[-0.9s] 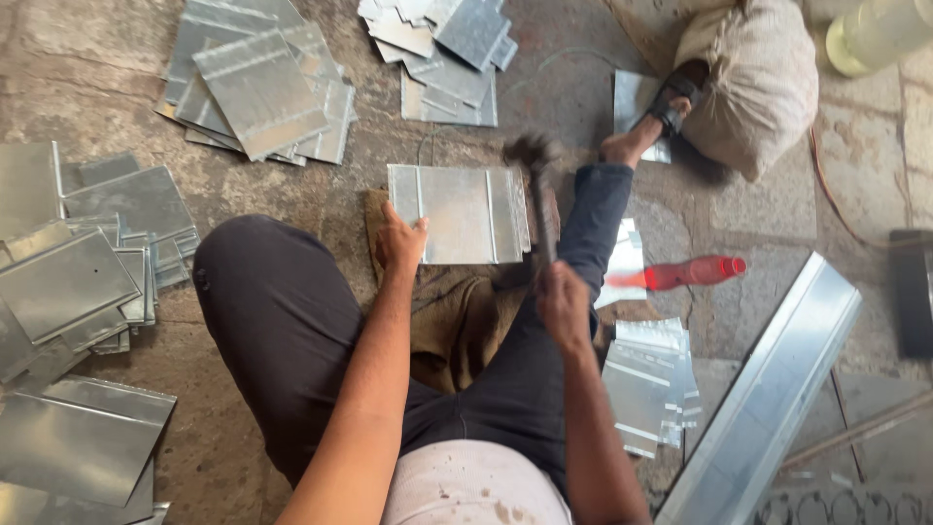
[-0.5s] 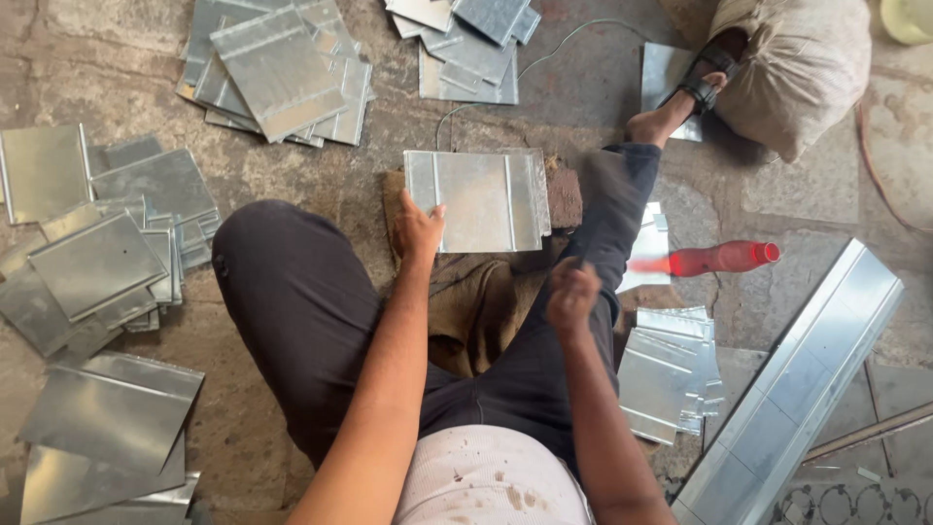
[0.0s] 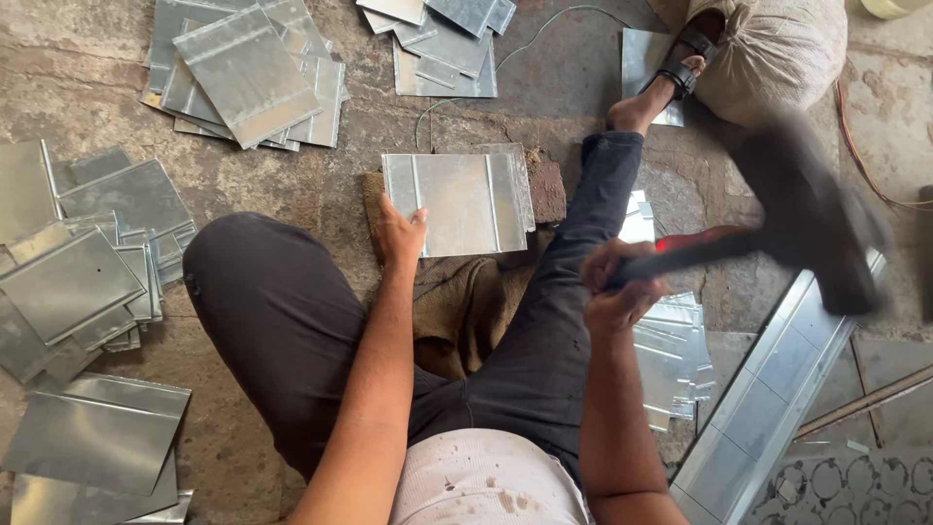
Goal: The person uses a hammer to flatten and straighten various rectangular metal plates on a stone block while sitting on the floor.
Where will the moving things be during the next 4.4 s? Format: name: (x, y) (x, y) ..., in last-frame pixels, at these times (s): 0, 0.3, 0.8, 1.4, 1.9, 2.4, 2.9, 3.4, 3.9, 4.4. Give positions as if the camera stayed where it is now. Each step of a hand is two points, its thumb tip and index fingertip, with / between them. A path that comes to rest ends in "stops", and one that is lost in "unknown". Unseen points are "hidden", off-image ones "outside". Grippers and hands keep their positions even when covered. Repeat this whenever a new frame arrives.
dark metal hammer: (751, 241) (506, 211) (670, 248) (744, 218) (564, 141) (515, 180) (505, 183) (728, 220) (546, 224) (523, 249)
rectangular ridged metal plate: (450, 204) (447, 203) (454, 205) (454, 205) (453, 204) (452, 204) (451, 204) (453, 179) stops
left hand: (423, 212)/(380, 196) (421, 208)/(380, 191) (421, 214)/(380, 199) (419, 210)/(382, 194) (420, 211)/(374, 192) (420, 209)/(378, 187) (420, 207)/(382, 190) (422, 184)/(391, 179) (423, 181)/(390, 174) (421, 178)/(385, 167)
right hand: (648, 287)/(611, 263) (522, 247)/(521, 270) (606, 277)/(584, 248) (642, 253)/(611, 233) (568, 220)/(548, 240) (531, 220)/(527, 247) (522, 216)/(522, 242) (661, 285)/(628, 264) (549, 275)/(540, 289) (530, 285)/(528, 294)

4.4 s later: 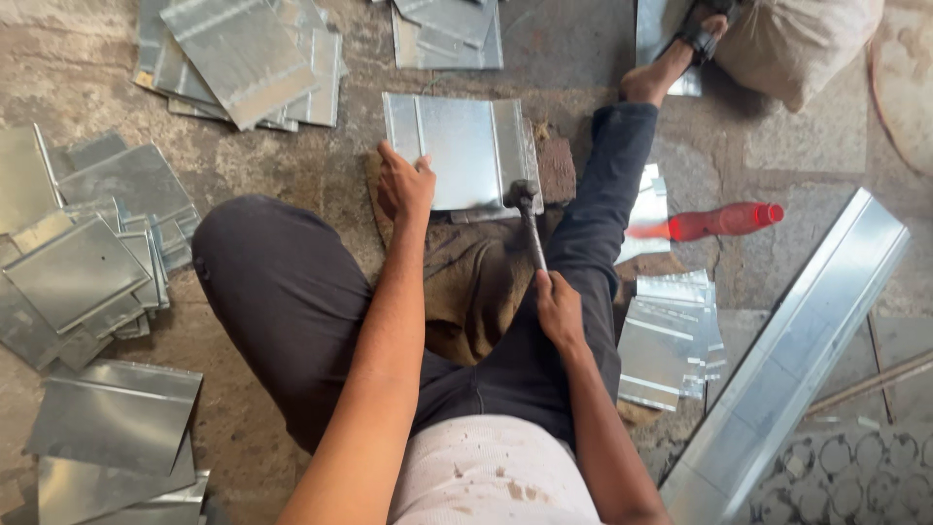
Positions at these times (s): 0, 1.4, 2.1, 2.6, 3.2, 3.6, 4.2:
dark metal hammer: (531, 229) (589, 147) (634, 175) (623, 144) (602, 119) (514, 173) (527, 165)
left hand: (424, 156)/(387, 145) (424, 161)/(385, 145) (423, 166)/(384, 150) (421, 173)/(380, 155) (424, 173)/(382, 156) (423, 169)/(385, 152) (424, 177)/(387, 160)
right hand: (539, 266)/(536, 275) (592, 223)/(571, 237) (605, 233)/(580, 232) (613, 219)/(586, 225) (599, 196)/(575, 211) (532, 202)/(529, 216) (539, 197)/(535, 210)

